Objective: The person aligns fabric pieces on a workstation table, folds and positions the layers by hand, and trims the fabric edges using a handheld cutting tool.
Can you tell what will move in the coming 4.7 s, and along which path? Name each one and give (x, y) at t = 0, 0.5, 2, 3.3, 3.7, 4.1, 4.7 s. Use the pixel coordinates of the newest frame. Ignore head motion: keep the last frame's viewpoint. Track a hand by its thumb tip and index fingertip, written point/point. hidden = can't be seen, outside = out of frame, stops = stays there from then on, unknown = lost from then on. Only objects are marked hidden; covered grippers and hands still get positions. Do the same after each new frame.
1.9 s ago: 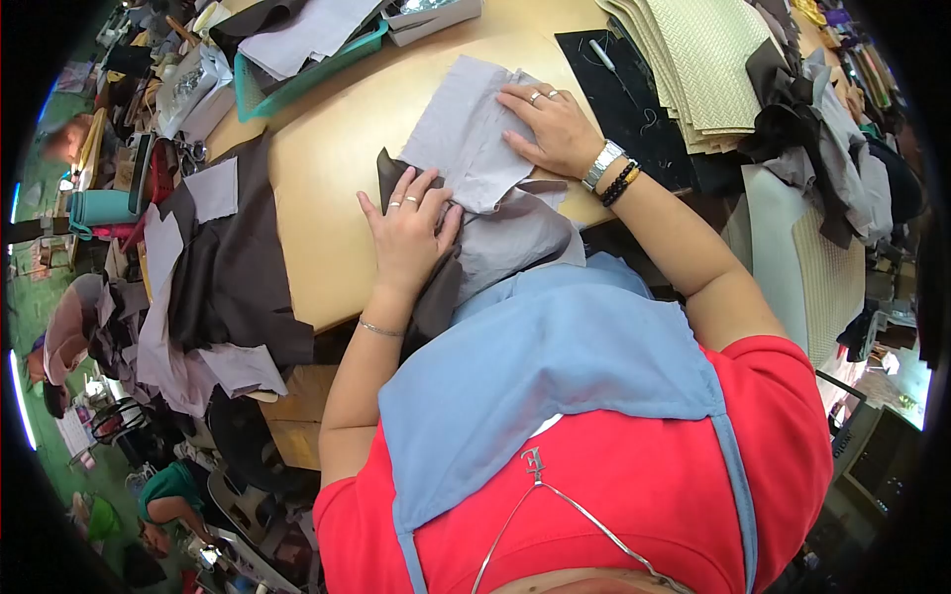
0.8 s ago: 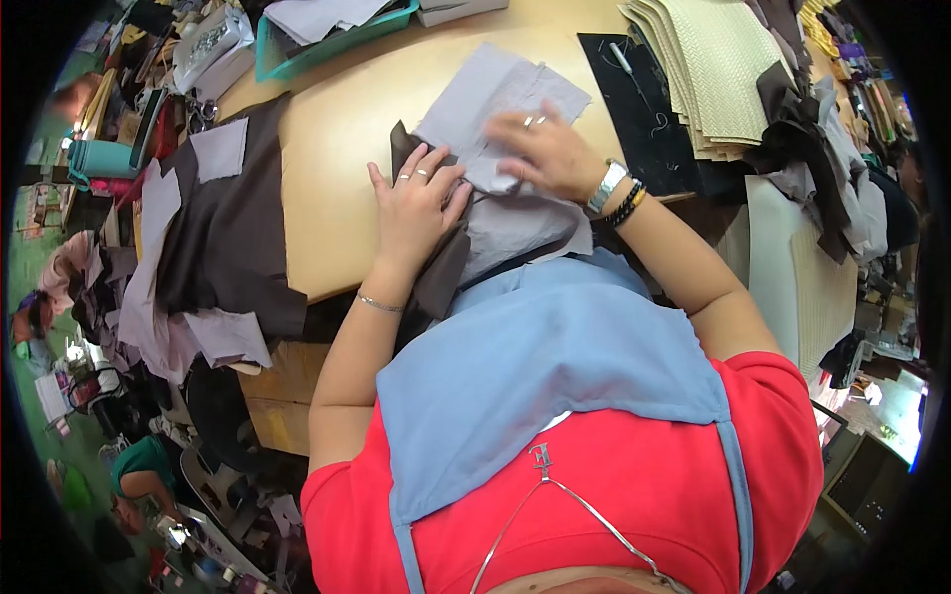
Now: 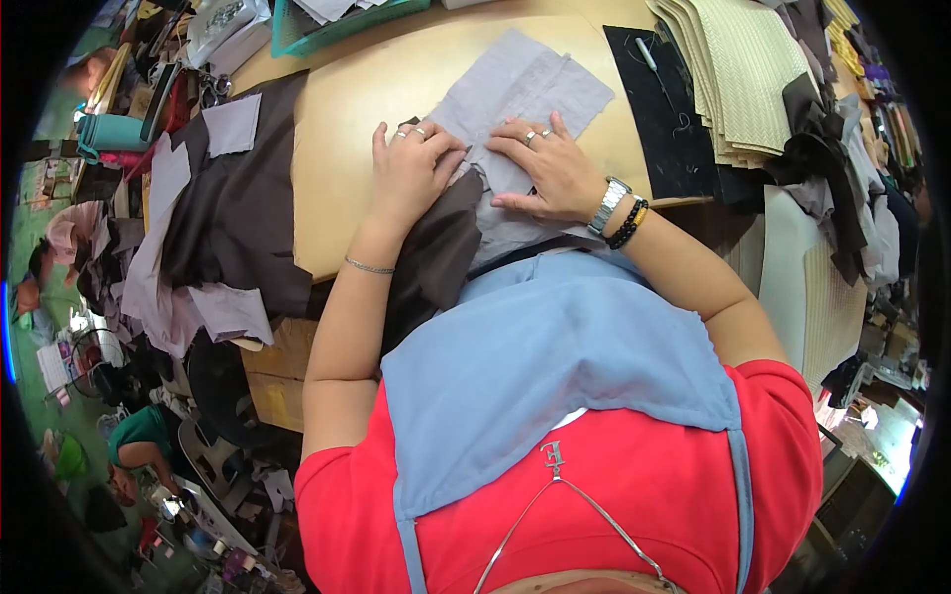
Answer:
brown and lilac sewn fabric piece: (473, 181) (469, 182) (464, 80) (443, 138) (445, 122) (447, 128) (468, 158)
left hand: (460, 154)/(454, 147) (452, 168)/(449, 158) (146, 26)/outside (472, 214)/(441, 222) (502, 199)/(505, 155) (479, 172)/(474, 165) (431, 164)/(417, 156)
right hand: (495, 202)/(495, 144) (492, 210)/(478, 152) (642, 93)/(608, 71) (562, 203)/(581, 199) (527, 166)/(518, 163) (549, 200)/(539, 198) (628, 150)/(573, 121)

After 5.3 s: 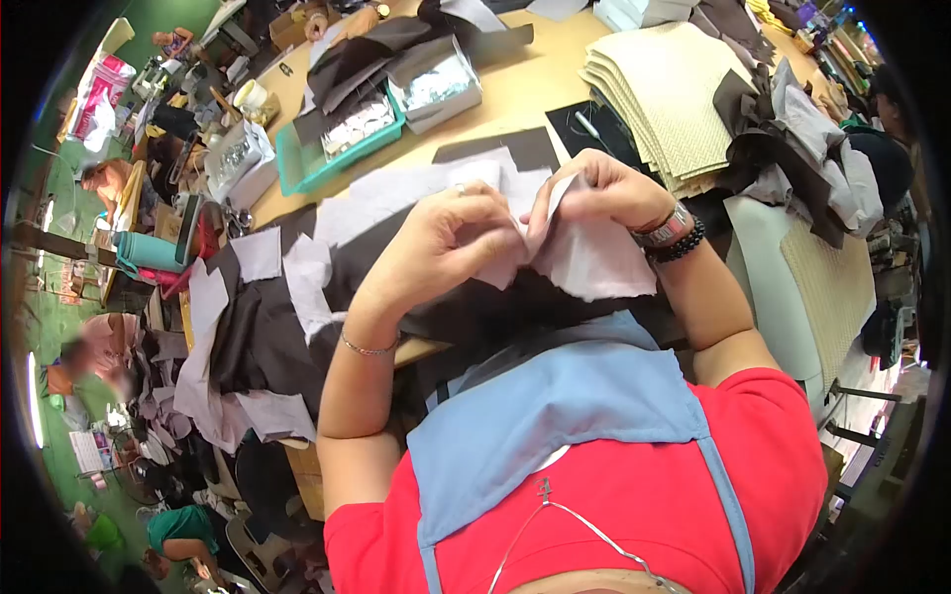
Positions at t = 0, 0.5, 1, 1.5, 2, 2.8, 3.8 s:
brown and lilac sewn fabric piece: (475, 275) (467, 197) (376, 236) (222, 525) (452, 261) (487, 272) (477, 276)
left hand: (512, 233)/(514, 228) (350, 149)/(365, 131) (220, 302)/(179, 303) (123, 454)/(109, 435) (406, 196)/(417, 198) (497, 233)/(473, 198) (487, 240)/(465, 202)
right hand: (569, 199)/(539, 212) (712, 185)/(565, 93) (405, 193)/(369, 131) (257, 566)/(251, 568) (492, 182)/(484, 187) (521, 192)/(523, 180) (491, 274)/(491, 265)

